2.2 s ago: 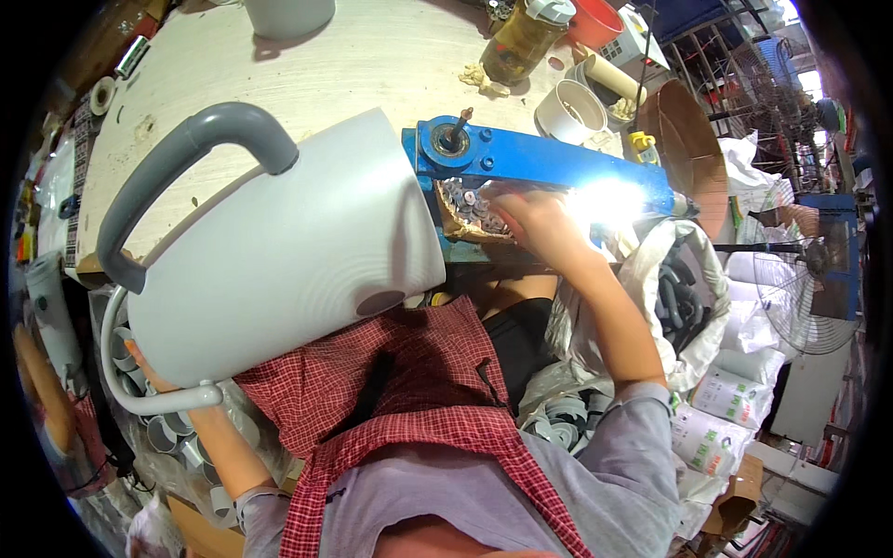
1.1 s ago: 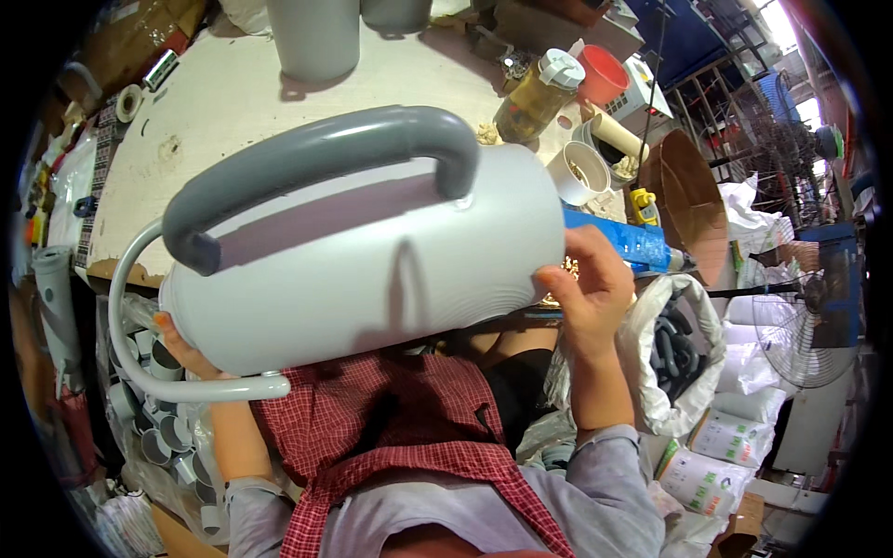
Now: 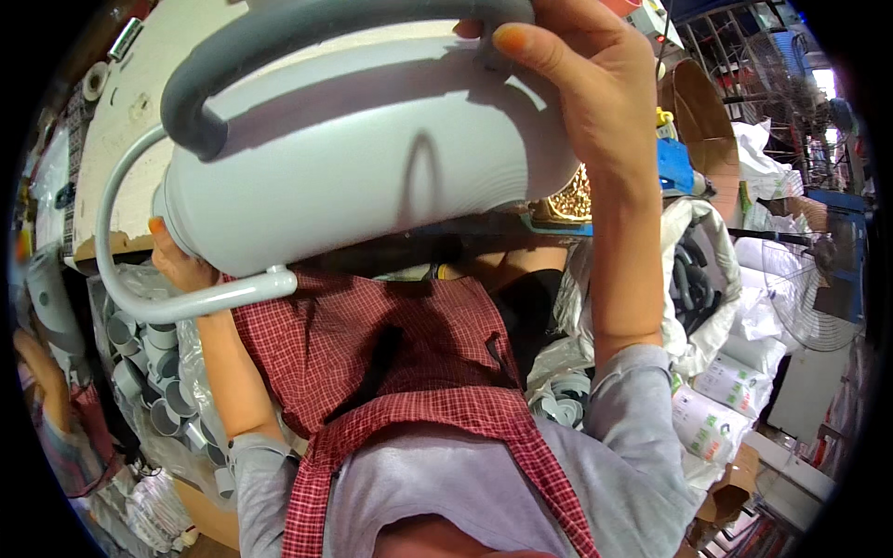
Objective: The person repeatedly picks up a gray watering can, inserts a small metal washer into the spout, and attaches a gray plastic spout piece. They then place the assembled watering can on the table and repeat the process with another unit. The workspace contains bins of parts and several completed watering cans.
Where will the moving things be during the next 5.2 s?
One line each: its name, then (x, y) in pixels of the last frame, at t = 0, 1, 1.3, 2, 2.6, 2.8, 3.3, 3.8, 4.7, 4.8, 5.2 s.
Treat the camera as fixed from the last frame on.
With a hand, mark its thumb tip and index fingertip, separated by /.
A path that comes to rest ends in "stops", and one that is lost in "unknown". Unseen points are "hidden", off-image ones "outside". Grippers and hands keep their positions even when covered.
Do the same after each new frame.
gray plastic jug body: (370, 153) (357, 166) (350, 164) (195, 272) (399, 437) (281, 455) (142, 453) (104, 443) (78, 291) (54, 270) (38, 206)
gray round base cap: hidden hidden hidden (611, 384) (574, 319) (511, 345) (216, 333) (216, 144) (185, 139) (171, 170) (103, 227)
left hand: (153, 226)/(194, 227) (157, 203)/(173, 190) (142, 201)/(156, 177) (152, 288)/(170, 247) (162, 332)/(185, 298) (149, 341)/(163, 313) (122, 390)/(125, 363) (112, 478)/(110, 442) (61, 367)/(59, 355) unknown
right hand: (498, 36)/outside (455, 55)/(454, 8) (414, 46)/(422, 6) (601, 387)/(609, 407) (531, 393)/(610, 329) (476, 440)/(548, 388) (302, 432)/(220, 406) (193, 131)/(214, 141) (166, 100)/(187, 121) (163, 63)/(183, 42) unknown

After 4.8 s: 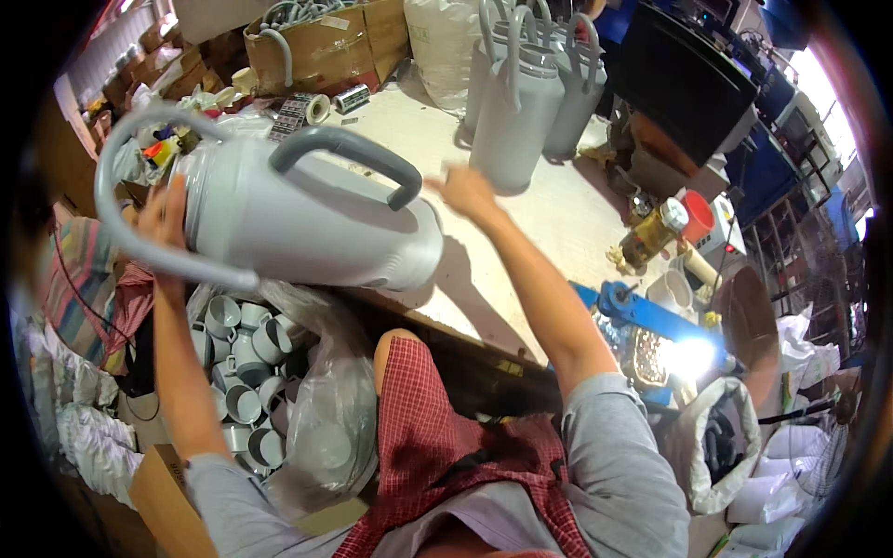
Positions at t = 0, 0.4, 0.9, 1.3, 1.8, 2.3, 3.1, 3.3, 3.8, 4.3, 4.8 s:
gray plastic jug body: (300, 220) (300, 163) (465, 226) (465, 226) hidden hidden hidden hidden hidden hidden hidden
gray plastic jug body: (515, 126) (504, 132) (505, 416) (519, 419) (513, 413) (502, 398) (501, 406) (498, 403) (457, 367) (461, 308) (609, 313)
gray round base cap: (427, 247) (330, 235) (434, 257) (434, 257) hidden hidden hidden hidden hidden hidden hidden
left hand: (182, 204)/(182, 183) (285, 63)/(277, 60) (454, 326)/(456, 335) (483, 311)/(474, 333) (482, 308)/(475, 332) (464, 346)/(441, 345) (455, 350)/(425, 361) (452, 345)/(419, 359) (295, 319)/(322, 321) (299, 297)/(324, 289) (511, 278)/(509, 302)
right hand: (435, 167)/(445, 161) (529, 53)/(546, 51) (556, 324)/(564, 297) (658, 357)/(662, 354) (663, 356)/(666, 350) (632, 283)/(633, 281) (602, 340)/(602, 335) (603, 342)/(605, 341) (650, 292)/(654, 283) (644, 300)/(656, 279) (698, 363)/(696, 352)

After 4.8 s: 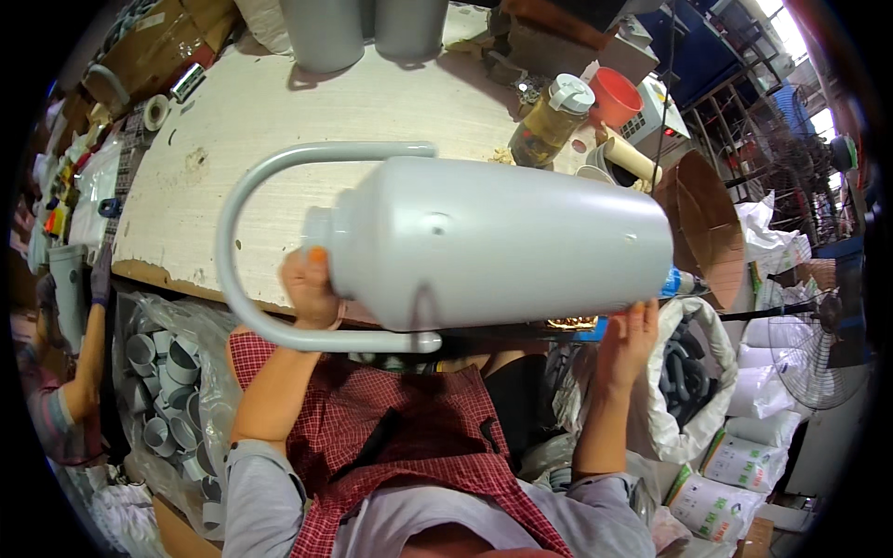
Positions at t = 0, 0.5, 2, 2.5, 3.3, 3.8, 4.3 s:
gray plastic jug body: (495, 244) (530, 242) (522, 251) (524, 253) (492, 251) (484, 251) (492, 248)
dark gray side handle: hidden hidden (753, 349) (627, 225) (532, 205) (530, 208) (522, 205)
left hand: (311, 251)/(332, 274) (379, 228)/(396, 255) (353, 204)/(374, 233) (398, 228)/(418, 241) (410, 232)/(417, 246) (412, 236)/(411, 255) (408, 230)/(415, 248)
right hand: (635, 302)/(632, 285) (655, 302)/(651, 289) (734, 352)/(747, 323) (608, 248)/(611, 179) (528, 230)/(522, 189) (527, 235)/(521, 194) (509, 233)/(519, 189)

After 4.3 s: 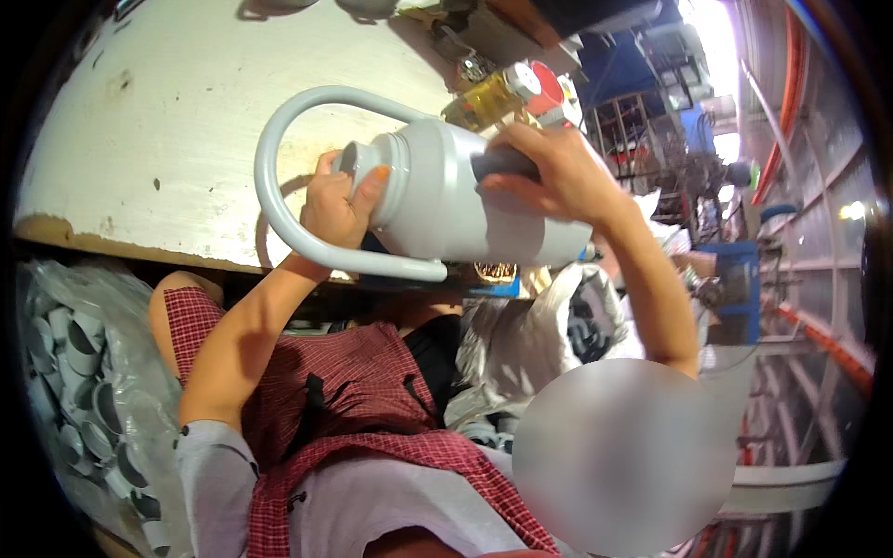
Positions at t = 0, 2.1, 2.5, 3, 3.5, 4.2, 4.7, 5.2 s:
gray plastic jug body: (467, 198) (220, 252) (224, 251) (226, 250) (256, 232) (367, 208) (363, 217) (360, 223)
dark gray side handle: (505, 165) (111, 113) (113, 107) (134, 124) (172, 96) (361, 105) (296, 72) (302, 70)
left hand: (387, 172)/(373, 194) (70, 354)/(79, 318) (85, 345)/(78, 318) (71, 349)/(89, 306) (76, 315)/(96, 277) (136, 223)/(177, 216) (122, 208)/(162, 209) (126, 206)/(158, 202)
right hand: (491, 186)/(502, 151) (480, 169)/(470, 167) (472, 217)/(482, 177) (476, 243)/(478, 231) (490, 184)/(499, 164) (500, 231)/(507, 220) (503, 136)/(497, 94) (489, 157)/(491, 110)

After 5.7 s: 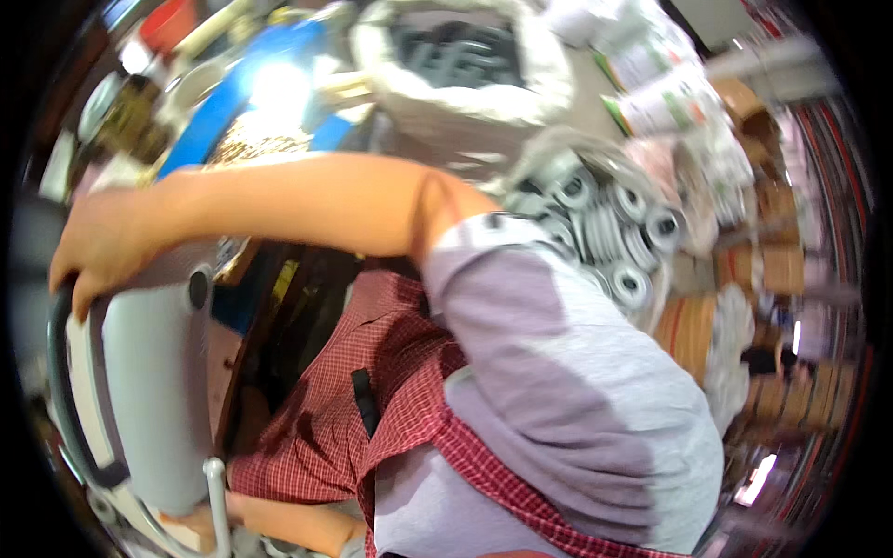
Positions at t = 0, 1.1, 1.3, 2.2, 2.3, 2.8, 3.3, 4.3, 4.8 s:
gray plastic jug body: (160, 384) (135, 404) (159, 441) outside outside outside (137, 553) outside hidden
gray plastic jug body: (31, 337) (31, 337) (31, 337) (31, 337) (31, 337) (31, 337) (31, 337) hidden (264, 491)
gray round base cap: hidden (660, 224) (662, 214) (175, 551) (170, 556) (127, 459) hidden (181, 544) hidden
dark gray side handle: (61, 370) hidden hidden outside outside (202, 548) hidden (105, 522) hidden
left hand: (158, 467)/(156, 448) outside/(187, 545) outside outside outside outside unknown
right hand: (88, 327)/(69, 298) (667, 209)/(678, 207) (670, 194)/(682, 191) (243, 536)/(169, 555) (241, 540)/outside (107, 480)/(117, 465) unknown

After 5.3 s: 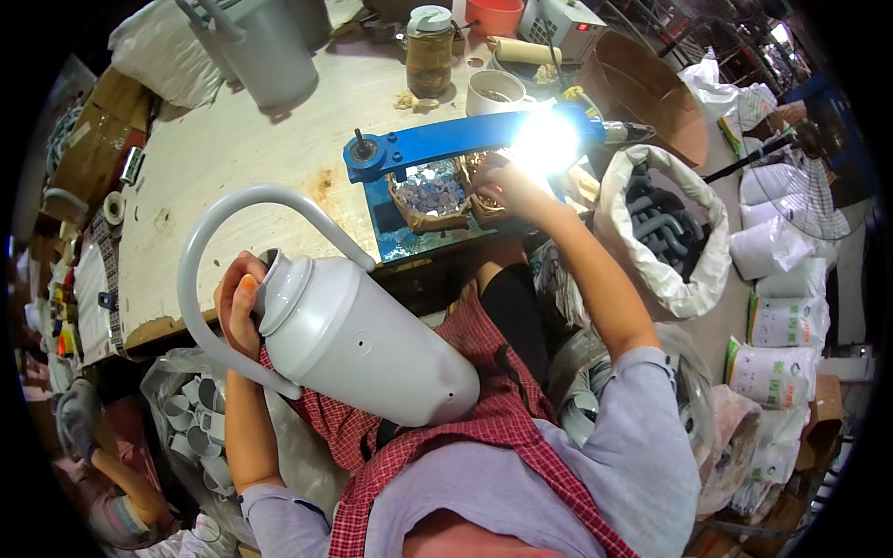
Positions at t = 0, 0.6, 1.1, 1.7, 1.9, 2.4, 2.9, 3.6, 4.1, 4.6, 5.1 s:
gray plastic jug body: (366, 342) (334, 334) (338, 335) (341, 341) (337, 345) (333, 343) (335, 340) (331, 341) (324, 347) (273, 302) (330, 203)
left hand: (251, 278)/(261, 291) (252, 314)/(243, 325) (254, 306)/(246, 318) (252, 316)/(249, 326) (247, 322)/(245, 333) (246, 323)/(243, 335) (246, 317)/(246, 330) (243, 320)/(244, 331) (202, 331)/(214, 349) (168, 386)/(175, 366) (176, 286)/(194, 268)
right hand: (484, 188)/(484, 181) (368, 128)/(370, 123) (362, 131)/(367, 129) (430, 179)/(423, 165) (392, 162)/(390, 147) (375, 122)/(373, 116) (371, 130)/(369, 122) (433, 195)/(420, 181) (448, 198)/(436, 188) (388, 123)/(369, 113) (458, 179)/(455, 155)

